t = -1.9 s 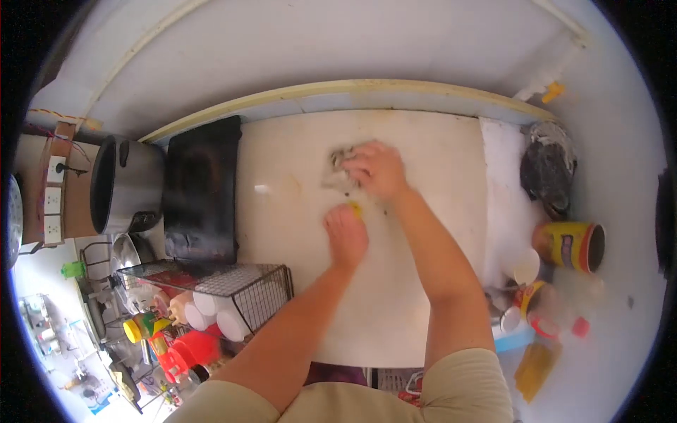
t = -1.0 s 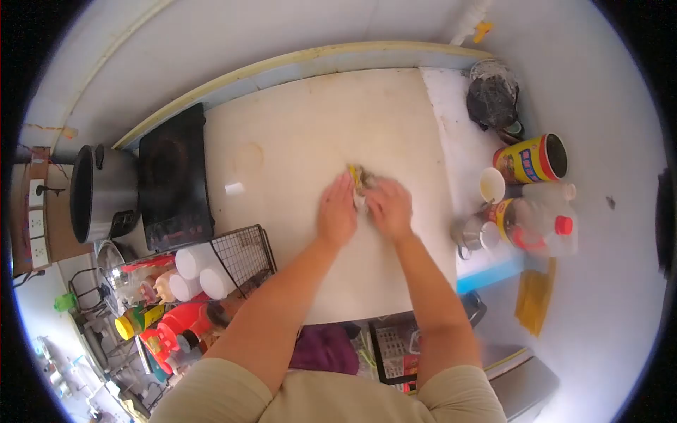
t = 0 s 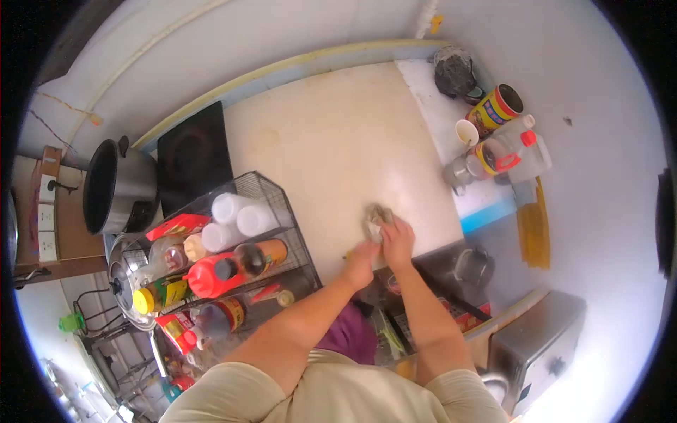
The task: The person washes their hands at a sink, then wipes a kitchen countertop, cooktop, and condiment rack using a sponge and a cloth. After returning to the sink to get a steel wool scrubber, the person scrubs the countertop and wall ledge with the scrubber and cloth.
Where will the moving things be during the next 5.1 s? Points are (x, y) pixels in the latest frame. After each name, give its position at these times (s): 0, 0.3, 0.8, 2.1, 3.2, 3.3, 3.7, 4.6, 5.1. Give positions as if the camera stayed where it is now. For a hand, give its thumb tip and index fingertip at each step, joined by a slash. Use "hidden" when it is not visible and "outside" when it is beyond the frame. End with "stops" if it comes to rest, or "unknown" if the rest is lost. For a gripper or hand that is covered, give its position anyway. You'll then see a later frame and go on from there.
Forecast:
beige cleaning cloth: (377, 220) (359, 277) (340, 261) (208, 405) outside outside outside outside outside
yellow-rimmed sponge: (349, 256) (347, 284) (344, 335) (210, 415) outside outside outside outside outside
left hand: (365, 263)/(379, 244) (365, 304)/(372, 300) (336, 342)/(347, 324) (204, 417)/(201, 409) outside outside outside outside outside
right hand: (382, 231)/(380, 224) (369, 281)/(369, 277) (341, 271)/(340, 265) (201, 399)/(203, 405) unknown

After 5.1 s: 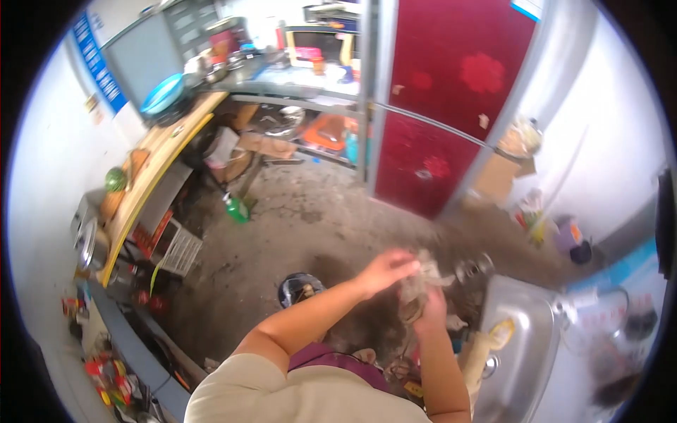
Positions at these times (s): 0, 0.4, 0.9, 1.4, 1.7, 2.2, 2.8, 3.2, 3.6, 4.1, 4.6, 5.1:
beige cleaning cloth: (419, 283) (272, 268) (231, 256) (252, 242) (258, 260) (241, 259) (248, 261) (245, 252) (245, 254) (251, 255) (247, 248) (217, 248)
left hand: (417, 265)/(418, 259) (250, 250)/(257, 249) (193, 252)/(198, 246) (238, 242)/(244, 245) (221, 233)/(227, 238) (187, 231)/(189, 232) (234, 248)/(253, 248) (224, 255)/(228, 243) (216, 244)/(213, 243) (222, 263)/(224, 254) (205, 241)/(205, 242) (194, 225)/(204, 215)
right hand: (425, 283)/(420, 271) (281, 264)/(290, 248) (268, 228)/(260, 227) (257, 240)/(258, 224) (285, 240)/(293, 229) (281, 260)/(284, 253) (259, 241)/(261, 224) (277, 244)/(277, 225) (280, 242)/(278, 227) (291, 246)/(289, 228) (300, 229)/(299, 226) (246, 218)/(238, 221)

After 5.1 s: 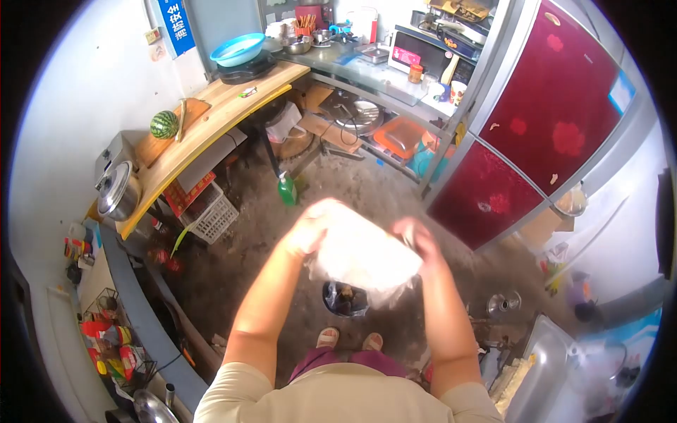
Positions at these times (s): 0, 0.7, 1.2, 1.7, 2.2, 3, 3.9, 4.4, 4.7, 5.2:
beige cleaning cloth: (363, 252) (373, 248) (380, 249) (389, 281) (475, 317) (571, 376) (593, 360) (631, 353) hidden hidden
left hand: (335, 217)/(342, 207) (359, 234)/(371, 220) (361, 231)/(364, 233) (402, 244)/(409, 241) (465, 274)/(482, 279) (570, 385)/(572, 372) (592, 359)/(597, 358) unknown
right hand: (413, 230)/(399, 230) (377, 224)/(381, 211) (422, 225)/(424, 224) (416, 294)/(420, 276) (503, 333)/(504, 327) (562, 379)/(574, 370) unknown

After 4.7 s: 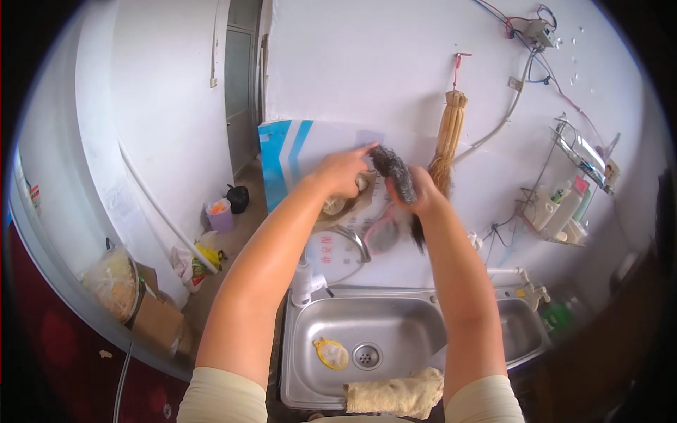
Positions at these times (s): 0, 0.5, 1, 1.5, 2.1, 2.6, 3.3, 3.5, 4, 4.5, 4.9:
beige cleaning cloth: (347, 201) (346, 202) (344, 204) (343, 203) (362, 200) (497, 345) (552, 331) (557, 322) (553, 320) (548, 323) (547, 323)
steel wool scrubber: (394, 172) (376, 163) (381, 172) (378, 169) (424, 230) (502, 338) (561, 311) (565, 307) (561, 307) (556, 310) (554, 310)
left hand: (351, 185)/(362, 176) (357, 187)/(372, 167) (355, 184)/(370, 164) (346, 191)/(349, 187) (353, 185)/(371, 161) (498, 338)/(504, 324) (563, 312)/(559, 313) (565, 304)/(561, 304) (560, 303)/(557, 301) (555, 305)/(553, 304) (556, 306)/(548, 302)
right hand: (397, 166)/(387, 168) (372, 169)/(378, 148) (386, 147)/(391, 147) (377, 165)/(379, 145) (427, 205)/(431, 188) (516, 327)/(506, 325) (564, 317)/(564, 308) (582, 295)/(580, 293) (564, 295)/(562, 293) stops

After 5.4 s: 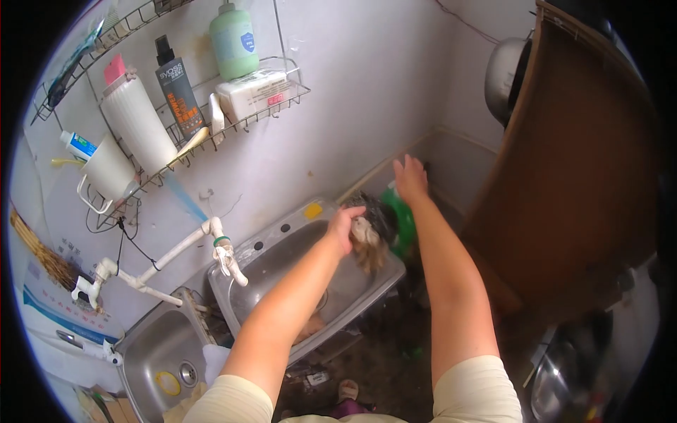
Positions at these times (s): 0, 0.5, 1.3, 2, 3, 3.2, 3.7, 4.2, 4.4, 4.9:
beige cleaning cloth: (367, 243) (393, 346) hidden hidden (587, 421) (587, 419) (594, 404) (597, 393) stops
steel wool scrubber: (372, 213) (422, 317) hidden hidden hidden hidden hidden (602, 397) (608, 392) (602, 378)
left hand: (363, 208)/(361, 204) (414, 319)/(421, 302) unknown
right hand: (401, 164)/(404, 161) (429, 336)/(428, 310) unknown

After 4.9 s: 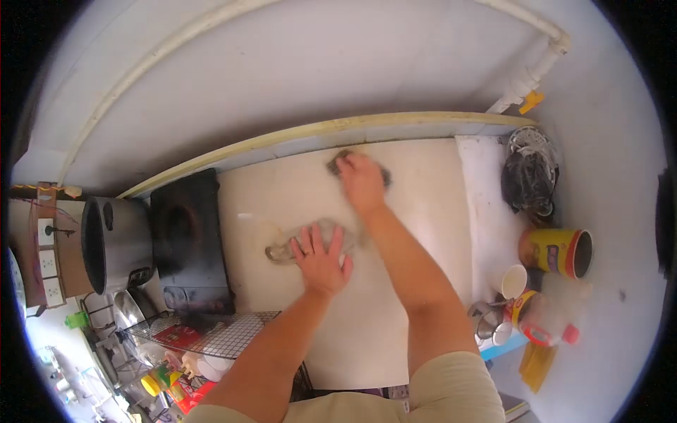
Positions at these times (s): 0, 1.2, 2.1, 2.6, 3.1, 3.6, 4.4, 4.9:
beige cleaning cloth: (309, 240) (298, 220) (309, 222) (310, 220) (311, 217) (312, 218) (313, 182) (313, 173)
steel wool scrubber: (354, 168) (313, 129) (432, 110) (485, 109) (489, 130) (462, 113) hidden hidden
left hand: (345, 257)/(339, 228) (339, 250)/(343, 220) (337, 250)/(342, 219) (337, 248)/(343, 219) (337, 248)/(342, 219) (338, 247)/(343, 218) (335, 210)/(343, 182) (337, 203)/(342, 175)
right hand: (374, 157)/(375, 152) (270, 134)/(283, 131) (454, 99)/(459, 111) (471, 105)/(473, 107) (460, 112)/(467, 102) (452, 110)/(455, 107) (438, 99)/(446, 106) (373, 112)/(383, 117)

